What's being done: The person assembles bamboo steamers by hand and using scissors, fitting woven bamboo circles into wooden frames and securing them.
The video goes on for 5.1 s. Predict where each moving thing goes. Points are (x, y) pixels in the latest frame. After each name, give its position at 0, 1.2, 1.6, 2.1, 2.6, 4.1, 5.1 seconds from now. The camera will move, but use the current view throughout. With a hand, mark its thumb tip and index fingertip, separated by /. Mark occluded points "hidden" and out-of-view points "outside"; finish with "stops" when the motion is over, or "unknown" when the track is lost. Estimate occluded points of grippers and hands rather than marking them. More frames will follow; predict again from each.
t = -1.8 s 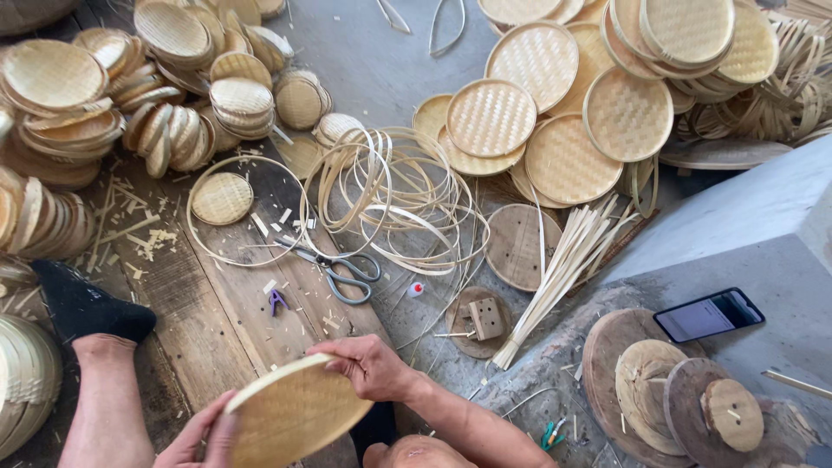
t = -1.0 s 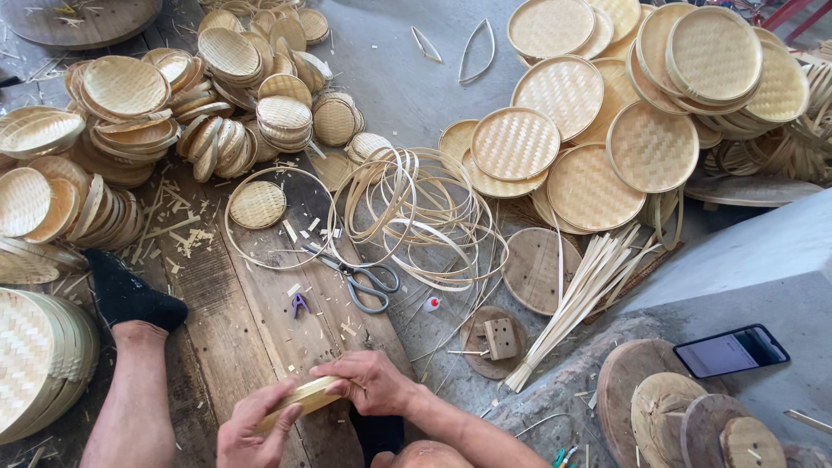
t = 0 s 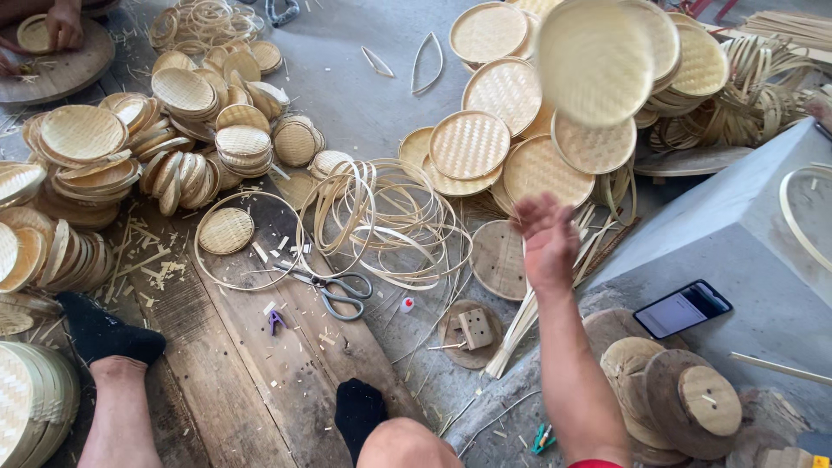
woven bamboo disc: (8, 403) (8, 403) outside (57, 365) (217, 348) (231, 355) (213, 354)
thin bamboo hoop: (250, 241) (250, 241) (250, 241) (233, 215) (215, 306) (229, 354) (211, 353)
purple clip: (276, 321) (276, 321) (276, 321) (276, 321) (276, 321) (277, 298) (206, 303)
left hand: (110, 316)/(65, 294) outside outside outside (190, 390)/(157, 388) (188, 330)/(188, 330) (183, 328)/(180, 324)
right hand: (571, 208)/(541, 196) (529, 246)/(528, 251) (331, 296)/(331, 288) (266, 256)/(266, 252) (214, 382)/(212, 378) (283, 300)/(268, 286) (207, 303)/(192, 299)

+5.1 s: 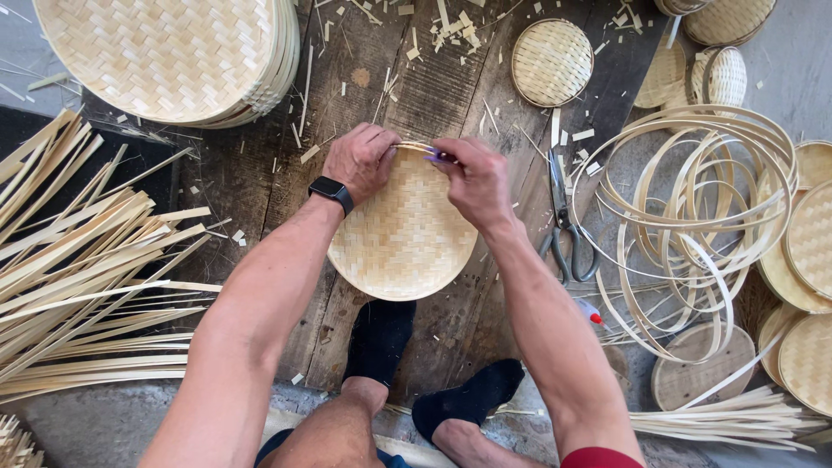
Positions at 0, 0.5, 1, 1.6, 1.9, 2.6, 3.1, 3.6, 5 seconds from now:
thin bamboo hoop: (402, 221) (397, 214) (401, 213) (403, 211) (401, 211) (387, 232) (423, 380) (411, 385) (394, 215)
purple clip: (439, 156) (389, 225) stops
left hand: (392, 147)/(394, 140) (388, 156)/(385, 124) (357, 283)/(353, 269) (364, 282)/(349, 271) (380, 256)/(378, 234) (383, 173)/(387, 169) (400, 383)/(396, 371) (393, 390)/(387, 379) (386, 141)/(390, 132)
right hand: (442, 159)/(434, 142) (420, 231)/(431, 202) (412, 294)/(422, 284) (411, 292)/(418, 282) (416, 233)/(427, 204) (432, 204)/(446, 162) (439, 384)/(420, 361) (427, 384)/(406, 362) (464, 186)/(470, 183)

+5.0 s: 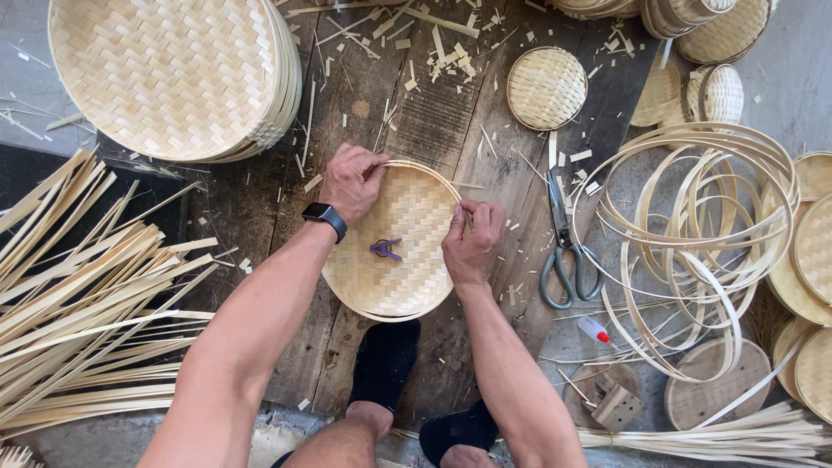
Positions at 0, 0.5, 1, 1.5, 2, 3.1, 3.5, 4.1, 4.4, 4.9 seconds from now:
woven bamboo disc: (391, 241) (393, 240) (393, 242) (396, 242) (396, 244) (388, 237) (388, 233) (389, 229) (392, 229) (399, 218)
thin bamboo hoop: (391, 241) (392, 240) (392, 242) (394, 243) (394, 244) (388, 239) (388, 236) (389, 232) (392, 232) (397, 221)
purple clip: (385, 248) (385, 248) (385, 248) (382, 251) (410, 169) (347, 168) stops
left hand: (381, 168)/(385, 158) (389, 174)/(391, 159) (393, 171)/(392, 161) (385, 167)/(381, 166) (385, 171)/(385, 168) (353, 314)/(346, 304) (350, 306)/(350, 295) (356, 303)/(350, 296) (357, 307)/(347, 296) (360, 297)/(357, 286)
right hand: (459, 209)/(465, 206) (460, 207)/(469, 210) (456, 209)/(455, 203) (389, 266)/(390, 230) (432, 178)/(430, 169) (413, 322)/(416, 309) (409, 317)/(421, 307) (410, 310)/(417, 306) (413, 308)/(420, 290) (451, 298)/(438, 293)

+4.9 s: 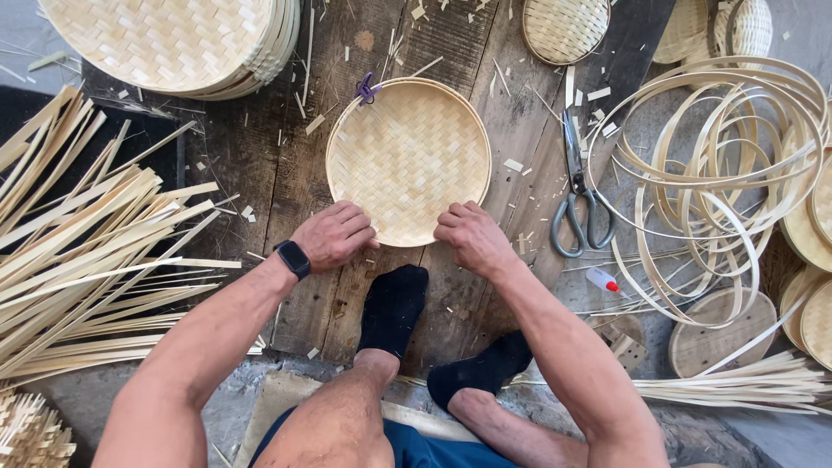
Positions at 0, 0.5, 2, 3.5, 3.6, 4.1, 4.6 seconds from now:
woven bamboo disc: (408, 162) (409, 160) (416, 162) (422, 147) stops
thin bamboo hoop: (408, 162) (409, 160) (416, 162) (422, 147) stops
left hand: (369, 242)/(366, 230) (375, 237)/(373, 231) (402, 239)/(389, 228) (407, 229)/(396, 226) (407, 233)/(393, 228) (386, 221)/(385, 214) (397, 226)/(397, 220)
right hand: (461, 245)/(448, 239) (431, 240)/(431, 235) (396, 90)/(415, 79) (436, 230)/(435, 222) (438, 232)/(440, 218) (436, 233)/(436, 224) (425, 226)/(422, 219)

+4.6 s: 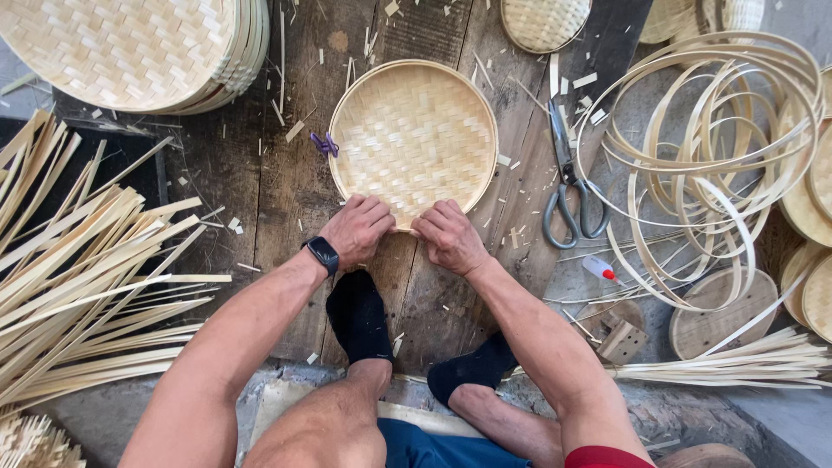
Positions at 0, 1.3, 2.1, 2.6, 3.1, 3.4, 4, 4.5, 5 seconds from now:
woven bamboo disc: (412, 146) (421, 141) (395, 159) (392, 140) (399, 138) (402, 145) (406, 148) (417, 159) (410, 179)
thin bamboo hoop: (412, 146) (421, 141) (395, 159) (392, 140) (399, 138) (402, 145) (406, 148) (417, 159) (410, 179)
left hand: (390, 230)/(390, 224) (354, 180)/(349, 190) (369, 237)/(381, 232) (399, 225)/(389, 228) (379, 223)/(374, 218) (378, 228)/(374, 224) (417, 239)/(413, 237) (414, 242)/(402, 242) (399, 270)/(412, 251)
right hand: (419, 228)/(415, 222) (464, 203)/(477, 216) (454, 222)/(471, 215) (426, 220)/(435, 217) (401, 229)/(417, 218) (405, 233)/(420, 222) (452, 212)/(466, 219) (434, 240)/(447, 235) (461, 162)/(507, 117)

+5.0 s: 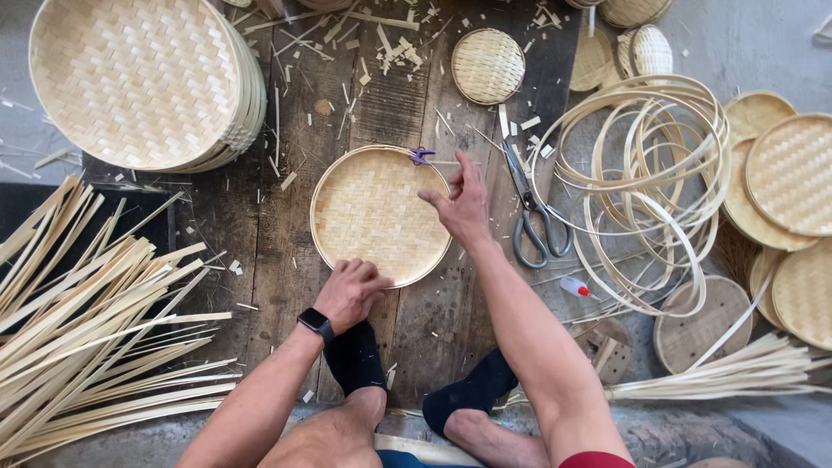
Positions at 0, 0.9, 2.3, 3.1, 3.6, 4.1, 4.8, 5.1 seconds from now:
woven bamboo disc: (381, 216) (357, 202) (349, 201) (364, 226) (381, 222) (380, 205) (432, 187) (435, 185)
thin bamboo hoop: (381, 216) (357, 202) (349, 201) (364, 224) (381, 219) (380, 205) (432, 187) (435, 185)
small glue bottle with red cap: (575, 286) (575, 286) (575, 286) (575, 286) (575, 286) (586, 283) (447, 256) (447, 255)
left hand: (378, 298)/(388, 279) (373, 278)/(369, 273) (379, 230)/(357, 183) (370, 229)/(377, 201) (328, 207)/(309, 164) (336, 210)/(321, 177) (424, 226)/(411, 178) (428, 227)/(413, 179)
right hand: (423, 196)/(457, 156) (416, 227)/(432, 234) (430, 238)/(439, 227) (408, 233)/(412, 200) (457, 213)/(463, 195) (570, 280)/(589, 281) (439, 260)/(444, 238) (440, 261)/(445, 239)

